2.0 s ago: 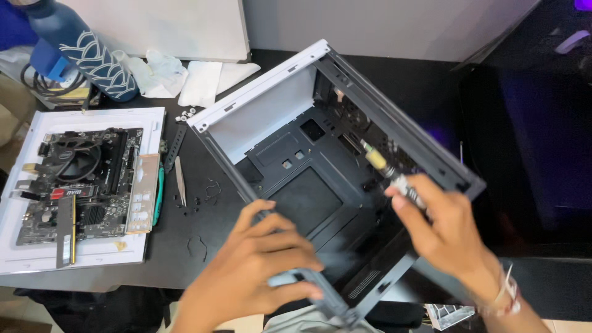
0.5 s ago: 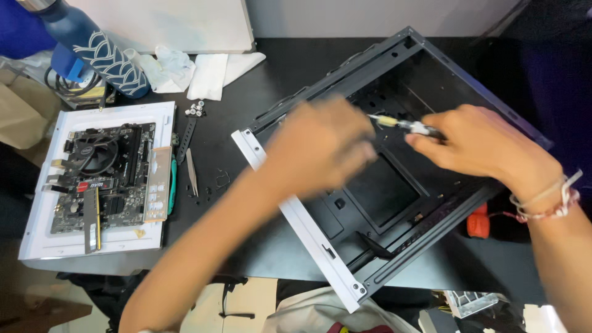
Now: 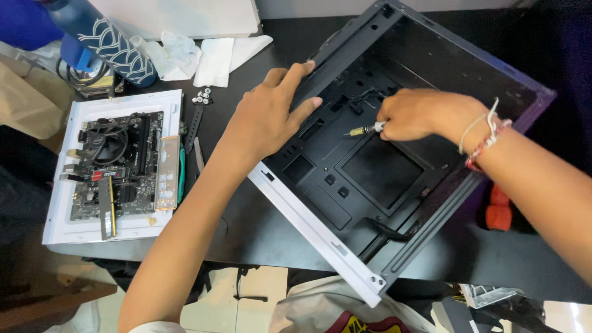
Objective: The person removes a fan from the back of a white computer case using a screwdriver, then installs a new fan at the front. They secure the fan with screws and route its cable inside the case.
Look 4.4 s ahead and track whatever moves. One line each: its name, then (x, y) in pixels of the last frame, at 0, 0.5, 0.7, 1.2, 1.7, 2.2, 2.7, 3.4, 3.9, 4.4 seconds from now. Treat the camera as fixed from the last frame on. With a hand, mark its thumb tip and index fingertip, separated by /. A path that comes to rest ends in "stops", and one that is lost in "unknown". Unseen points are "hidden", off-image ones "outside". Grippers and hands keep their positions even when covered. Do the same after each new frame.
white and black computer case: (393, 157) (394, 154) (393, 152) (392, 153) (394, 155) (385, 154) (381, 152) (386, 151) stops
black and silver screwdriver with yellow tip: (379, 127) (333, 132) (334, 128) (334, 128) (334, 127) (333, 155) (322, 152) (320, 157) hidden hidden
left hand: (316, 99)/(311, 69) (348, 80)/(341, 27) (347, 81)/(339, 31) (343, 76)/(339, 33) (340, 73)/(332, 31) (316, 95)/(299, 54) (316, 107)/(330, 97) (312, 105)/(329, 92) (307, 109)/(326, 91) (304, 111)/(325, 95)
right hand: (387, 133)/(386, 132) (329, 141)/(348, 145) (323, 135)/(350, 146) (325, 132)/(349, 141) (326, 134)/(353, 149) (330, 162)/(355, 162) (316, 161)/(342, 159) (315, 163)/(338, 164) (314, 164)/(333, 170) (343, 174)/(341, 176)

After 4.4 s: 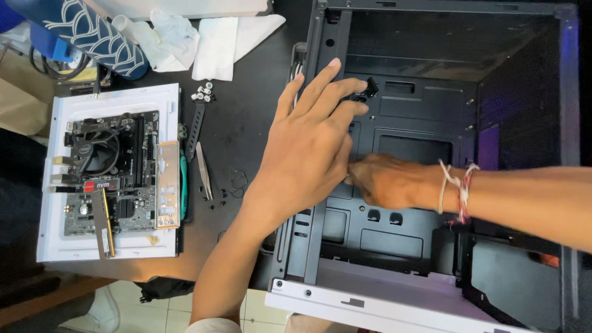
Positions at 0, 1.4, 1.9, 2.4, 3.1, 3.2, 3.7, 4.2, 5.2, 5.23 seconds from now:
black and silver screwdriver with yellow tip: hidden (338, 177) (335, 176) (349, 181) (351, 171) (344, 169) (358, 175) (349, 176) (354, 185) (354, 185)
left hand: (331, 135)/(360, 115) (336, 130)/(369, 117) (340, 129)/(370, 123) (342, 132)/(370, 132) stops
right hand: (368, 192)/(366, 194) (365, 189)/(348, 185) (362, 200)/(351, 189) (355, 193)/(360, 190) (349, 170)/(345, 179) (372, 196)/(325, 169) (352, 184)/(353, 191) (358, 193)/(346, 165) (365, 196)/(357, 188) (365, 192)/(356, 188)

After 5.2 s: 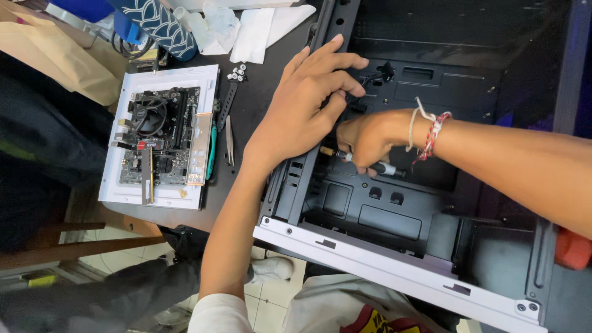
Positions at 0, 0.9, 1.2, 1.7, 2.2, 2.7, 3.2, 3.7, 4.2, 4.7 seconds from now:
black and silver screwdriver with yellow tip: (356, 160) (357, 153) (355, 154) (352, 155) (354, 156) (366, 153) (359, 162) (358, 148) (359, 149) hidden
right hand: (365, 167)/(359, 164) (355, 160)/(361, 163) (362, 157)/(362, 150) (351, 160)/(350, 154) (343, 169)/(345, 148) (319, 150)/(328, 160) (325, 150)/(328, 149) (324, 139)/(323, 148) (323, 141)/(324, 150) (328, 146)/(336, 156)

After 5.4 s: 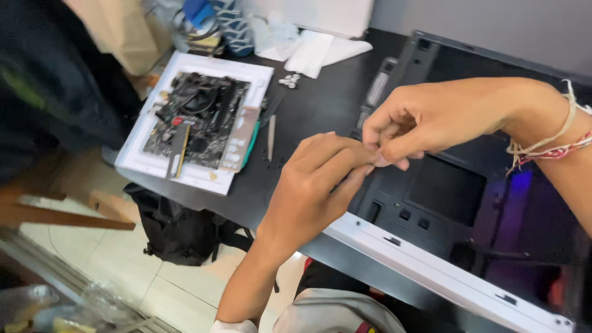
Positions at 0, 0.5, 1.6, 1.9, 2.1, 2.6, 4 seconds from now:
black and silver screwdriver with yellow tip: hidden hidden (307, 127) (289, 143) (289, 141) (341, 119) (450, 154)
left hand: (362, 161)/(375, 162) (266, 166)/(265, 161) (260, 167)/(265, 163) (249, 172)/(253, 152) (257, 165)/(257, 158) (295, 145)/(307, 139) (439, 123)/(447, 118)
right hand: (384, 161)/(394, 173) (274, 157)/(281, 164) (278, 164)/(290, 165) (278, 160)/(288, 156) (273, 156)/(280, 157) (272, 96)/(293, 118) (427, 156)/(423, 158)

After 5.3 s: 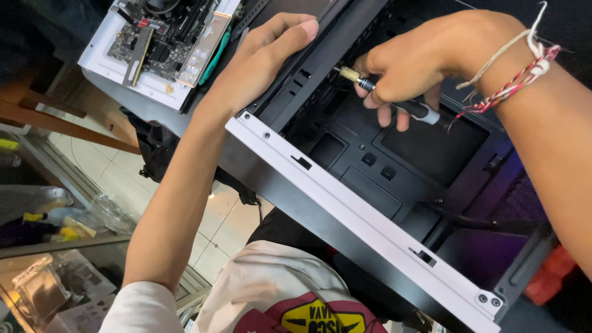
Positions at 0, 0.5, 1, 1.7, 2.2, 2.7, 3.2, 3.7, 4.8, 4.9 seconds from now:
white and black computer case: (435, 134) (432, 130) (432, 132) (437, 136) (443, 133) (441, 138) (439, 131) (424, 117) stops
black and silver screwdriver with yellow tip: (384, 93) (378, 95) (384, 95) (392, 94) (388, 93) (395, 87) (421, 80) (467, 82) (474, 128) (476, 129)
left hand: (311, 29)/(319, 27) (319, 23)/(330, 16) (320, 10)/(336, 17) (319, 36)/(336, 28) (315, 37)/(334, 29) (319, 36)/(339, 37) (343, 106)/(322, 9) (301, 63)/(302, 11) (303, 60)/outside (300, 53)/(306, 5)
right hand: (370, 101)/(372, 103) (351, 99)/(355, 100) (363, 95)/(368, 100) (366, 89)/(379, 116) (361, 87)/(367, 103) (372, 87)/(378, 106) (401, 81)/(429, 102) (429, 87)/(470, 111) (430, 131)/(458, 142) (428, 135)/(458, 140)

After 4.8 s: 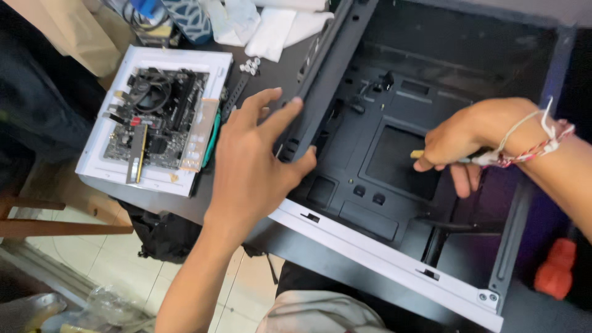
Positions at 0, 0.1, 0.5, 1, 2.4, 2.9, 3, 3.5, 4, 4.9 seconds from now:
white and black computer case: (412, 155) (412, 155) (416, 151) (419, 137) (446, 150) (446, 155) (448, 158) (425, 165) (441, 140) (505, 131)
black and silver screwdriver with yellow tip: (453, 159) (455, 158) (466, 147) (496, 85) (454, 102) (543, 136) (552, 143) outside outside (567, 306)
left hand: (309, 149)/(298, 103) (307, 146)/(307, 114) (305, 143)/(306, 119) (293, 133)/(293, 111) (316, 141)/(317, 117) (338, 153)/(337, 125) (341, 155)/(340, 128) (535, 205)/(542, 168) outside/(576, 250) outside/(579, 256)
right hand: (419, 169)/(443, 171) (418, 172)/(442, 169) (434, 155)/(468, 165) (477, 88)/(505, 123) (445, 107)/(467, 117) (502, 141)/(539, 153) (501, 139)/(538, 159) outside outside (539, 298)/(578, 286)

